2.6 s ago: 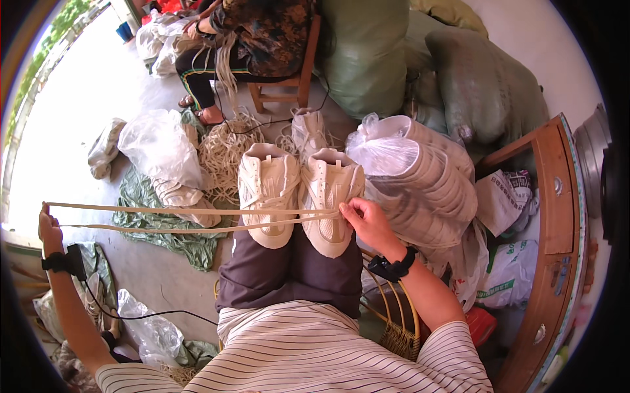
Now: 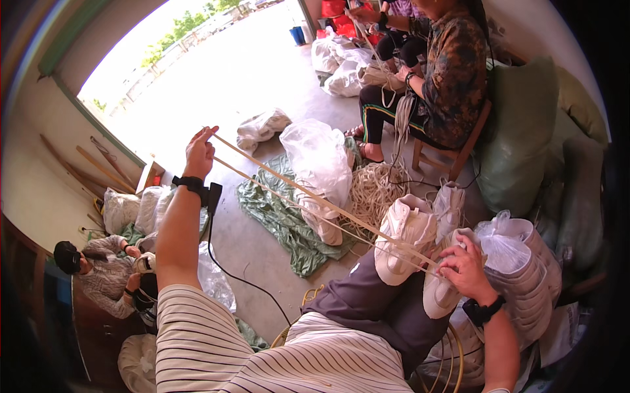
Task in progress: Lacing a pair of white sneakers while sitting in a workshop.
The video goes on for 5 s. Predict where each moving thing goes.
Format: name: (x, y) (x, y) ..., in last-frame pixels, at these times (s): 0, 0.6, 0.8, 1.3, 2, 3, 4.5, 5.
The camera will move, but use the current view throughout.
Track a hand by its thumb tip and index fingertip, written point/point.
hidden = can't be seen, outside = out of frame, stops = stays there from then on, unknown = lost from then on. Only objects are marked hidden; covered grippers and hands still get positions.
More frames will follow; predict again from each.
cream flat shoelace: (335, 208) (356, 219) (354, 219) (358, 218) (368, 220) (406, 253) (481, 292) (497, 304)
left hand: (211, 126)/(212, 125) (224, 132)/(226, 131) (213, 133)/(214, 129) (207, 134)/(208, 126) (212, 125)/(216, 118) (199, 156)/(204, 152) unknown
right hand: (444, 274)/(443, 271) (449, 273)/(450, 270) (447, 265)/(447, 262) (448, 260)/(448, 259) (458, 270)/(462, 264) (500, 274)/(494, 275) unknown

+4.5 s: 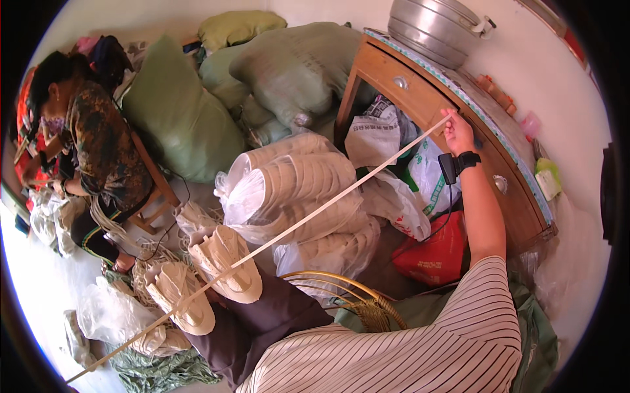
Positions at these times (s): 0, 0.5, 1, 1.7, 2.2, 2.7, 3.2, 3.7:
cream flat shoelace: (271, 243) (285, 236) outside hidden (147, 392) (171, 363) (175, 353) (178, 356)
right hand: (455, 108)/(452, 107) (488, 92)/(484, 91) (495, 2)/outside unknown

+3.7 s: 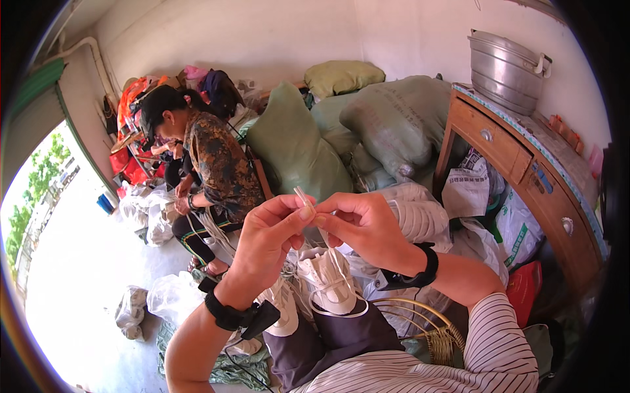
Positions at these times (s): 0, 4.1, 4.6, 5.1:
cream flat shoelace: (336, 259) hidden hidden (299, 174)
right hand: (320, 220)/(315, 217) (338, 285)/(344, 263) stops

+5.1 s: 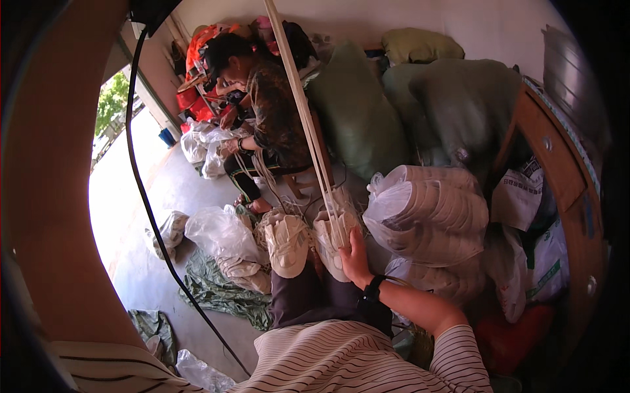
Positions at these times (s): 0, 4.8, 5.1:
cream flat shoelace: (308, 128) hidden (372, 210)
white sneaker: (336, 242) (346, 225) (345, 217)
right hand: (342, 247)/(355, 226) (354, 239)/(364, 217) (354, 235)/(364, 214)

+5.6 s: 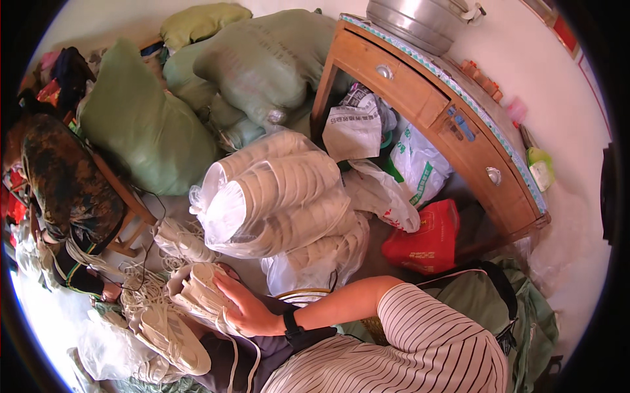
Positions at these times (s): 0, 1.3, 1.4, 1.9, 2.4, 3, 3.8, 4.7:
cream flat shoelace: (241, 344) (235, 334) (234, 333) (237, 332) (254, 334) (285, 338) (307, 355) (221, 368)
white sneaker: (203, 296) (205, 293) (206, 292) (206, 291) (208, 290) (212, 292) (216, 299) (196, 330)
right hand: (231, 307)/(218, 276) (231, 306)/(217, 276) (231, 305)/(217, 275) (231, 305)/(218, 274) (235, 303)/(222, 272) (237, 305)/(225, 274) (239, 310)/(226, 279) (216, 335)/(201, 305)

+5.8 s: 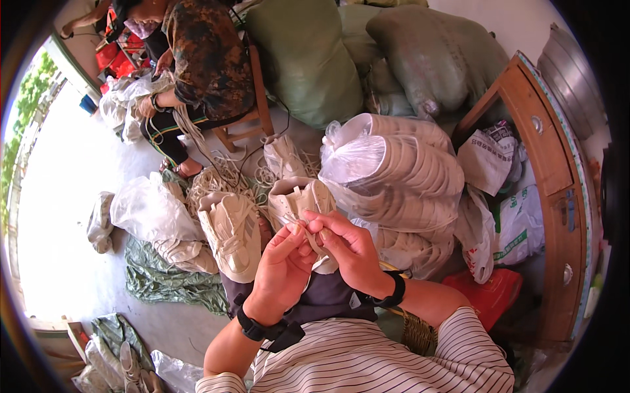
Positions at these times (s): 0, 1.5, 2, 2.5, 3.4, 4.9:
cream flat shoelace: (313, 242) (298, 280) (274, 261) (301, 251) (401, 214) (441, 226)
left hand: (301, 224)/(307, 224) (190, 231)/(193, 225) (66, 254)/(64, 241) (60, 285)/(55, 277) unknown
right hand: (325, 231)/(310, 216) (362, 198)/(348, 197) (542, 153)/(535, 139) (569, 166)/(563, 160) (588, 172)/(585, 167) (603, 188)/(600, 180)

